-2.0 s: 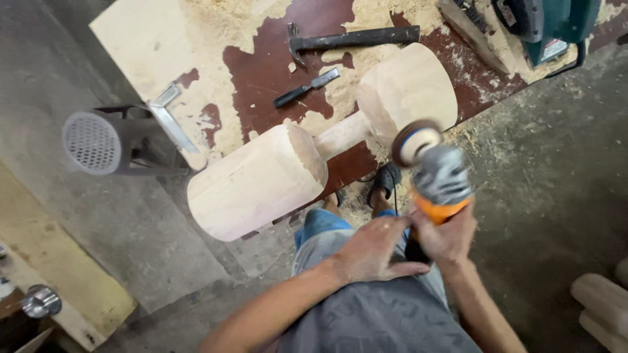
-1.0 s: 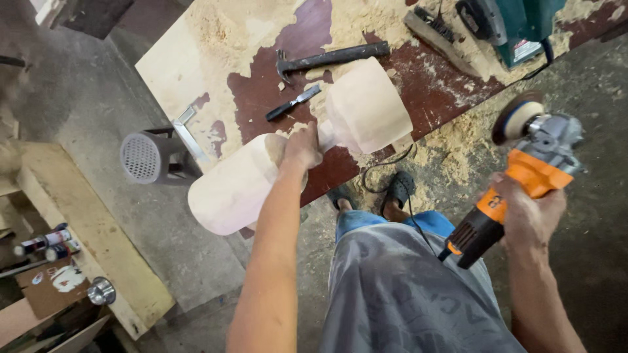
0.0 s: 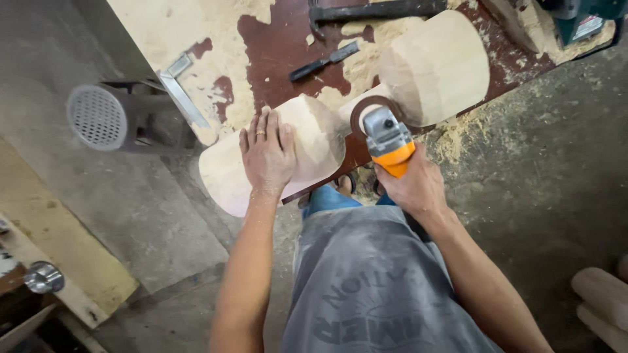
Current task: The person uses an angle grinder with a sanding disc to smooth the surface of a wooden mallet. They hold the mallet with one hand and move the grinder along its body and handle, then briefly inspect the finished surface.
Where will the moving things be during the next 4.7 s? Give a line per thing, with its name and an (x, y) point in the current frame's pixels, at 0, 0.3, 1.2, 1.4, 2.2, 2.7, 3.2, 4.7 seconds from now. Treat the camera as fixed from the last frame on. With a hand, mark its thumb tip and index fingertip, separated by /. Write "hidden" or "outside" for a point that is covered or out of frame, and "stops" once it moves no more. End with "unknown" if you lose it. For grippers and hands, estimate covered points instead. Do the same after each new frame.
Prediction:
orange and black angle grinder: (394, 158) (378, 153) (370, 147) (368, 140) (362, 131) (367, 138) (372, 148) (374, 140)
right hand: (377, 166)/(410, 152) (361, 161)/(395, 145) (356, 155)/(390, 137) (354, 152)/(389, 136) (349, 145)/(385, 131) (352, 151)/(389, 136) (359, 157)/(392, 143) (362, 154)/(394, 137)

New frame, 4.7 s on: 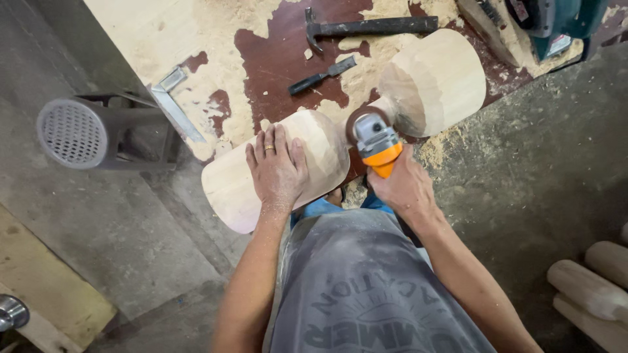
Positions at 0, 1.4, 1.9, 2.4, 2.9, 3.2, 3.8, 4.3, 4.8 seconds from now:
orange and black angle grinder: (383, 157) (383, 144) (382, 156) (376, 139) (385, 149) (383, 168) (390, 178) (386, 168) (388, 178)
right hand: (373, 171)/(401, 153) (368, 157)/(385, 136) (371, 169)/(402, 153) (367, 158)/(400, 141) (375, 165)/(407, 151) (370, 178)/(401, 164) (374, 185)/(403, 171) (370, 179)/(398, 161) (374, 185)/(403, 165)

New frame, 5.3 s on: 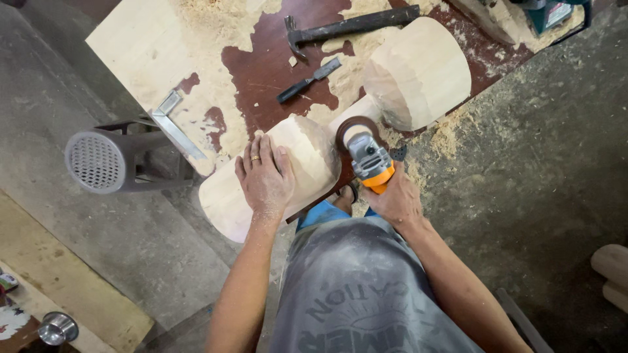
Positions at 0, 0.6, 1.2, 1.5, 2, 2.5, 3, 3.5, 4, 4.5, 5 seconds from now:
orange and black angle grinder: (378, 176) (373, 165) (359, 149) (392, 173) (463, 203) (463, 195) (377, 164) (355, 142) (351, 132) (348, 124) (351, 128)
large dumbbell-shaped wooden mallet: (331, 132) (328, 132) (320, 136) (323, 140) (330, 134) (337, 128) (324, 143) (312, 145) stops
left hand: (280, 149)/(264, 135) (281, 150)/(263, 135) (281, 151)/(263, 135) (284, 149)/(266, 132) (356, 132)/(353, 103) (358, 132)/(349, 108) (261, 149)/(251, 146) stops
right hand: (362, 186)/(390, 164) (359, 177)/(385, 152) (351, 160)/(381, 143) (377, 184)/(410, 166) (443, 215)/(480, 196) (442, 206)/(478, 187) (363, 178)/(396, 156) (344, 161)/(379, 137) (338, 154)/(378, 124) (339, 147)/(375, 115) (342, 149)/(371, 118)

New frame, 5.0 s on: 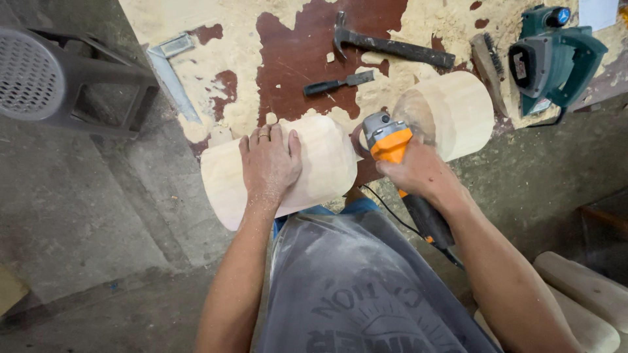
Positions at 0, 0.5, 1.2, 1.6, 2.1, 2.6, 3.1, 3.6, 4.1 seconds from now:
orange and black angle grinder: (391, 145) (400, 153) (400, 160) (399, 155) (394, 154) (395, 164) (399, 168) (407, 157) (397, 142)
right hand: (382, 163)/(409, 141) (386, 169)/(415, 157) (385, 176)/(420, 161) (385, 174)/(413, 158) (387, 171)/(406, 155) (384, 181)/(415, 163) (390, 182)/(420, 165) (396, 175)/(426, 153) (389, 163)/(417, 136)

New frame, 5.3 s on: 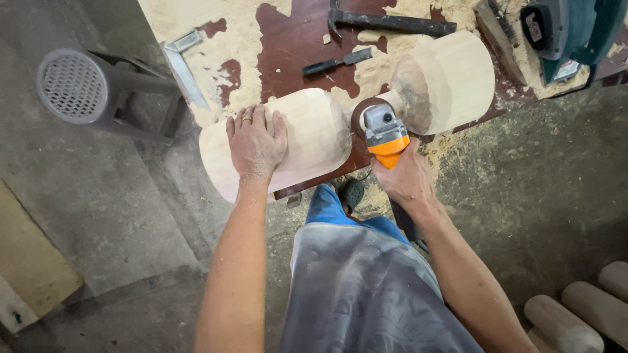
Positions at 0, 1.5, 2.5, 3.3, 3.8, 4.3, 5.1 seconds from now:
orange and black angle grinder: (389, 150) (394, 122) (391, 149) (387, 147) (379, 131) (378, 122) (417, 204)
left hand: (277, 115)/(260, 107) (279, 125)/(265, 118) (272, 108)/(257, 102) (267, 110)/(251, 104) (266, 112)/(251, 105) (265, 113)/(250, 106) (370, 119)/(365, 90)
right hand: (374, 160)/(407, 147) (386, 140)/(416, 123) (384, 158)/(410, 141) (373, 156)/(404, 139) (367, 146)/(398, 132) (370, 137)/(399, 123) (405, 212)/(433, 204)

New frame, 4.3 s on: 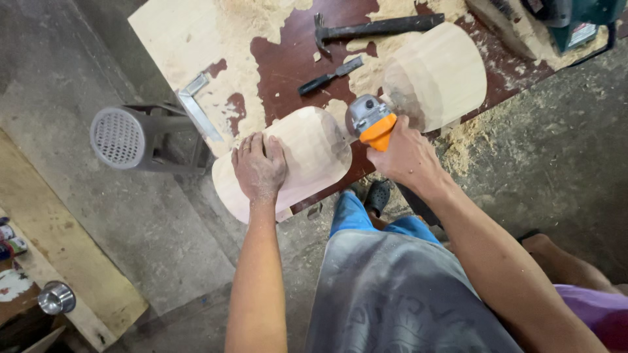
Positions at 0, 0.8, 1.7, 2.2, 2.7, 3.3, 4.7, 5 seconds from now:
orange and black angle grinder: (379, 131) (436, 207) (419, 187) (384, 141) (384, 141) (378, 128) (372, 97) (371, 94)
large dumbbell-shaped wooden mallet: (343, 125) (350, 126) (357, 117) (345, 116) stops
left hand: (272, 138)/(259, 133) (377, 126)/(369, 99) (310, 106)/(301, 94) (291, 132)/(279, 118) stops
right hand: (372, 148)/(401, 129) (422, 217)/(453, 204) (403, 192)/(435, 178) (370, 153)/(404, 140) (369, 149)/(404, 139) (362, 141)/(397, 132) (365, 116)/(386, 108) (362, 113)/(383, 104)

